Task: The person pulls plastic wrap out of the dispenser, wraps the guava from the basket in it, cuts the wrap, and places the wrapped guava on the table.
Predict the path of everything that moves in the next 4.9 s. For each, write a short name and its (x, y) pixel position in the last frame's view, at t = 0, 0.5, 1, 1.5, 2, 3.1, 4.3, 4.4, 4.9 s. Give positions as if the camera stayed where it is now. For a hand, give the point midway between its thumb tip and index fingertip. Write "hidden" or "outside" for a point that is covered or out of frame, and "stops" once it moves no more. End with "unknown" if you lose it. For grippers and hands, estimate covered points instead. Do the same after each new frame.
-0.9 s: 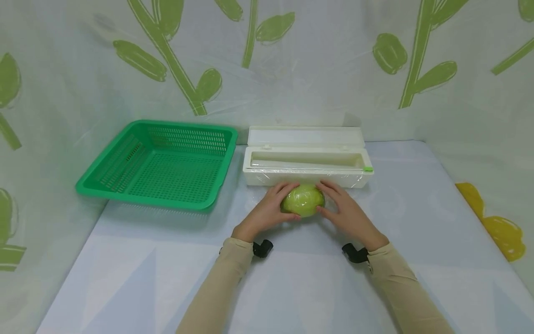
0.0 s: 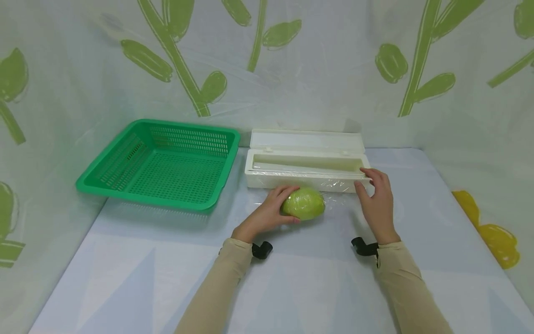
small green cutter slider: (369, 174) (369, 174) (368, 175) (369, 175) (366, 174) (360, 173) (357, 174) stops
right hand: (358, 176) (371, 173) (364, 171) (364, 172) (364, 172) (362, 172) stops

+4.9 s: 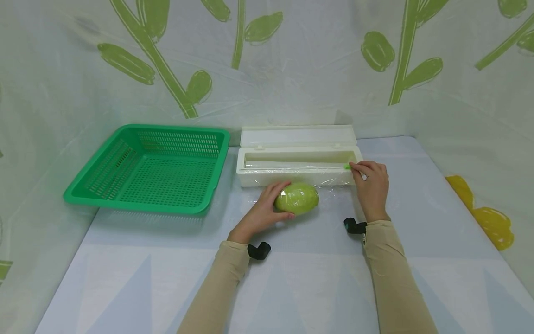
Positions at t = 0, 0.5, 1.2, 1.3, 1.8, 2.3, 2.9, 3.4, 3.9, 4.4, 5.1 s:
small green cutter slider: (347, 166) (345, 166) (344, 167) (344, 167) (342, 167) (340, 167) (338, 166) (337, 167) (334, 167) (334, 167) (330, 167)
right hand: (351, 166) (347, 167) (346, 166) (346, 166) (346, 166) (345, 166) (343, 166) (342, 167) (340, 166) (335, 165) (334, 166)

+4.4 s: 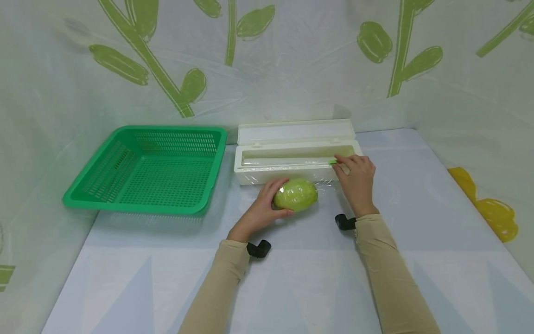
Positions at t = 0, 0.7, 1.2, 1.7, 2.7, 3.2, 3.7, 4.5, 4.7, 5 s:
small green cutter slider: (332, 162) (328, 163) (325, 163) (324, 164) (322, 163) (321, 163) stops
right hand: (333, 161) (332, 161) (332, 162) (330, 163) (328, 164) (326, 165) stops

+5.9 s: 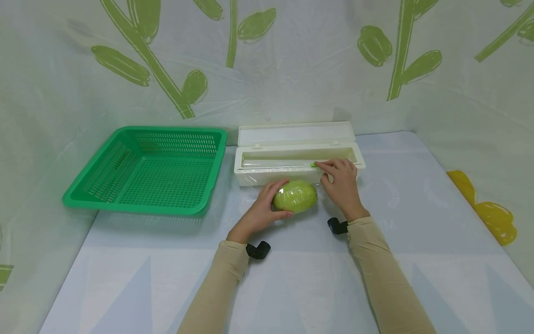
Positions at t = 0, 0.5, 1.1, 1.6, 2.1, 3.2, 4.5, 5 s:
small green cutter slider: (314, 165) (313, 165) (312, 165) (311, 165) (310, 164) (306, 165) stops
right hand: (320, 167) (318, 167) (315, 168) (316, 168) (315, 167) (313, 168) (308, 169) (307, 169)

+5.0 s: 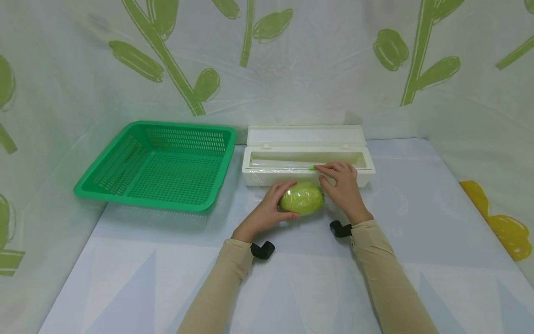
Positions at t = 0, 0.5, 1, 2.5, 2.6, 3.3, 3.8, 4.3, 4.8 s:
small green cutter slider: (311, 168) (310, 168) (310, 168) (309, 168) (309, 168) (307, 168) (305, 168) (303, 168) (298, 168)
right hand: (316, 172) (315, 172) (314, 172) (314, 172) (314, 172) (312, 172) (310, 173) (308, 173) (303, 174)

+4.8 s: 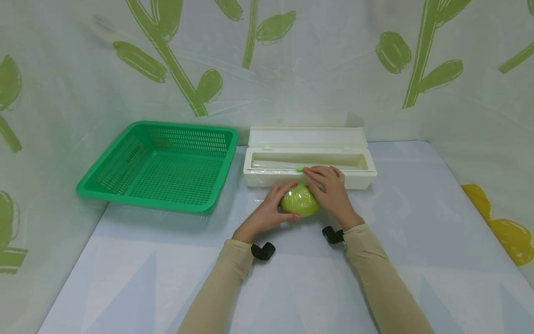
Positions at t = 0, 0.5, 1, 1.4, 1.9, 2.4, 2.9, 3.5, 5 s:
left hand: (297, 201) (298, 201) (297, 200) (297, 200) (296, 200) (296, 199) (294, 198) (281, 192) (277, 169)
right hand: (304, 176) (302, 176) (300, 176) (298, 180) (305, 177) (295, 193) (293, 202) stops

